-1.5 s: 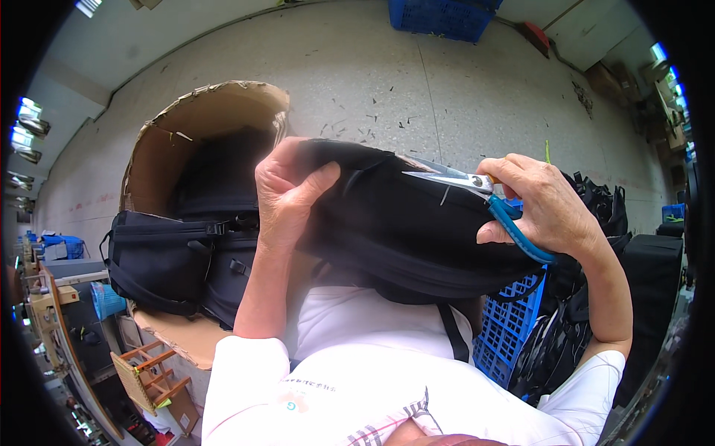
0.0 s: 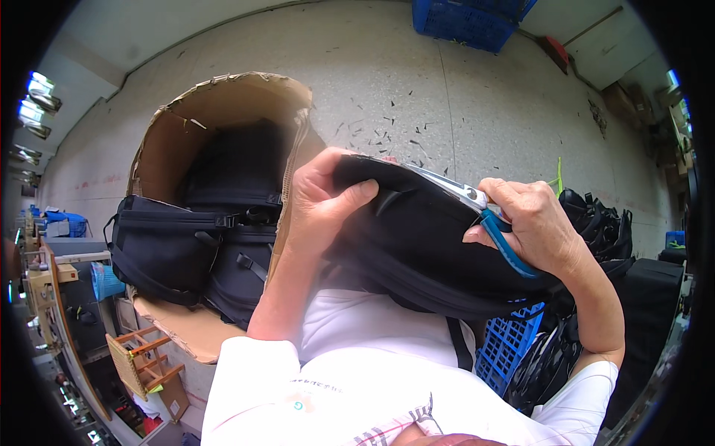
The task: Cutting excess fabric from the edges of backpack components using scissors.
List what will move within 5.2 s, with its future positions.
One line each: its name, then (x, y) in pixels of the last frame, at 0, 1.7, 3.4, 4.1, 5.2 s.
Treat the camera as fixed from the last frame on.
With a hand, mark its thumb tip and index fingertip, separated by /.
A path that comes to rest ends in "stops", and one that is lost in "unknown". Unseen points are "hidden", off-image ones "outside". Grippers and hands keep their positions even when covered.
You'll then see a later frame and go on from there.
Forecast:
scissors with blue and yellow handles: (478, 202) (568, 183) (563, 361) (564, 353) (488, 289)
black backpack component: (430, 243) (173, 173) hidden hidden hidden
black backpack component: hidden hidden (576, 358) (564, 367) (532, 251)
left hand: (379, 187)/(371, 165) (60, 140)/(66, 138) (187, 200)/(182, 192) (472, 235)/(473, 222) (533, 144)/(525, 155)
right hand: (464, 241)/(484, 199) (562, 196)/(568, 176) (558, 348)/(557, 352) (560, 339)/(561, 347) (468, 294)/(511, 278)

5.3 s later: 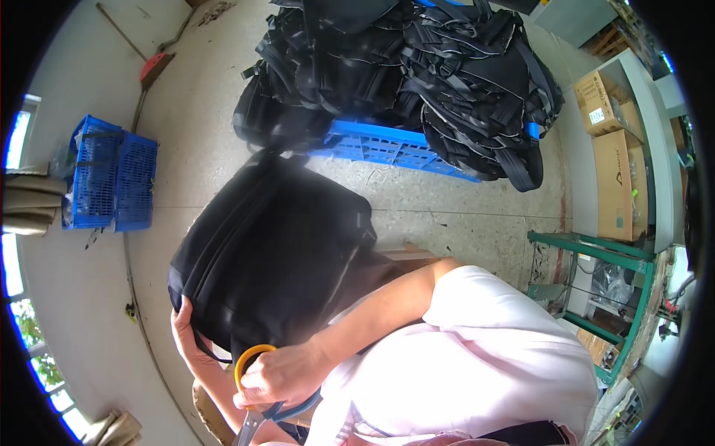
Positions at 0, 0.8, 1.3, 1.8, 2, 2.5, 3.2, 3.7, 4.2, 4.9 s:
scissors with blue and yellow handles: (257, 414) (288, 280) (316, 230) (336, 245) (333, 244) (288, 240) (248, 291) (242, 292) (239, 299) (223, 311)
black backpack component: (268, 256) (244, 336) (255, 310) (256, 319) (256, 319) (247, 317) (238, 338) (236, 343) (237, 345) (234, 351)
left hand: (174, 298)/(181, 286) (151, 350)/(147, 341) (159, 346)/(150, 338) (160, 358)/(150, 347) (158, 358)/(151, 348) (158, 353)/(153, 345) (174, 370)/(166, 364) (179, 376)/(169, 371) (182, 377)/(173, 372) (187, 379)/(178, 374)
right hand: (268, 404)/(247, 398) (302, 306)/(280, 277) (332, 276)/(313, 224) (352, 281)/(332, 239) (350, 278)/(329, 241) (309, 284)/(285, 229) (266, 320)/(244, 282) (268, 330)/(249, 281) (265, 333)/(241, 290) (249, 336)/(221, 303)

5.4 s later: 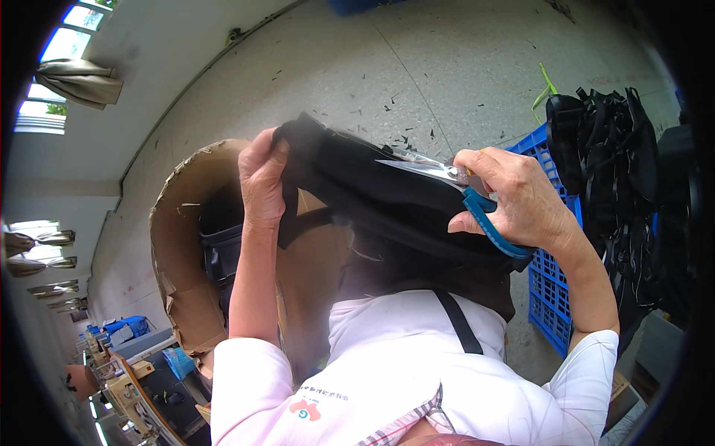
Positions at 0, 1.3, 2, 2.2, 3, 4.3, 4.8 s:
scissors with blue and yellow handles: (461, 180) (474, 184) (468, 171) (478, 154) (481, 162) (506, 144) (523, 136)
black backpack component: (391, 203) (403, 201) (406, 202) (415, 203) (427, 209) (444, 208) (445, 201)
left hand: (287, 144)/(293, 129) (305, 132)/(315, 121) (322, 134)/(328, 121) (331, 131)/(338, 120) (346, 135)/(350, 123) (366, 132)/(374, 125) (388, 117)/(395, 105)
right hand: (448, 234)/(466, 169) (455, 235)/(475, 176) (450, 217)/(472, 164) (455, 217)/(480, 138) (461, 212)/(484, 150) (486, 202)/(500, 127) (478, 178)/(491, 113)

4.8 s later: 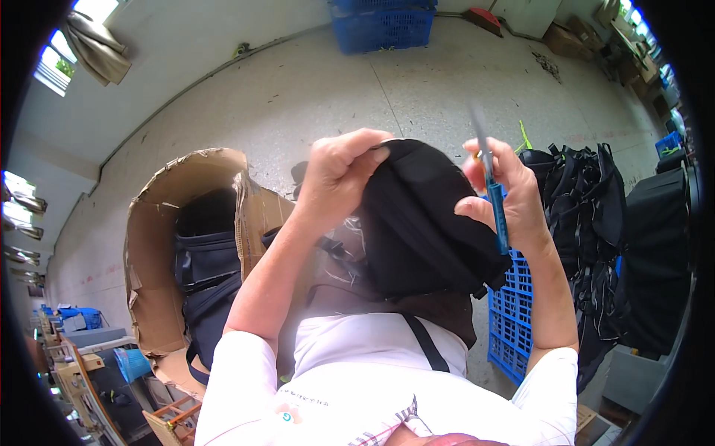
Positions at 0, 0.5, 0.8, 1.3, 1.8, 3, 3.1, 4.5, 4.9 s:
scissors with blue and yellow handles: (490, 176) (479, 178) (464, 187) (463, 189) (492, 136) (563, 198) (563, 209) (587, 215) (549, 215)
black backpack component: (422, 223) (417, 221) (412, 223) (410, 220) (416, 221) (426, 236) (433, 240) (440, 263) (426, 250)
left hand: (386, 150)/(393, 142) (370, 151)/(377, 144) (365, 153)/(370, 148) (365, 152)/(371, 147) (425, 143)/(423, 115) (436, 182)/(414, 166) (447, 192)/(429, 176) (461, 229)/(454, 207) (341, 191)/(343, 153)
right hand: (451, 208)/(467, 157) (452, 218)/(474, 161) (447, 221)/(467, 175) (445, 217)/(467, 188) (456, 170)/(466, 129) (545, 252)/(563, 182) (543, 258)/(562, 192) (557, 274)/(571, 208) (528, 253)/(525, 213)

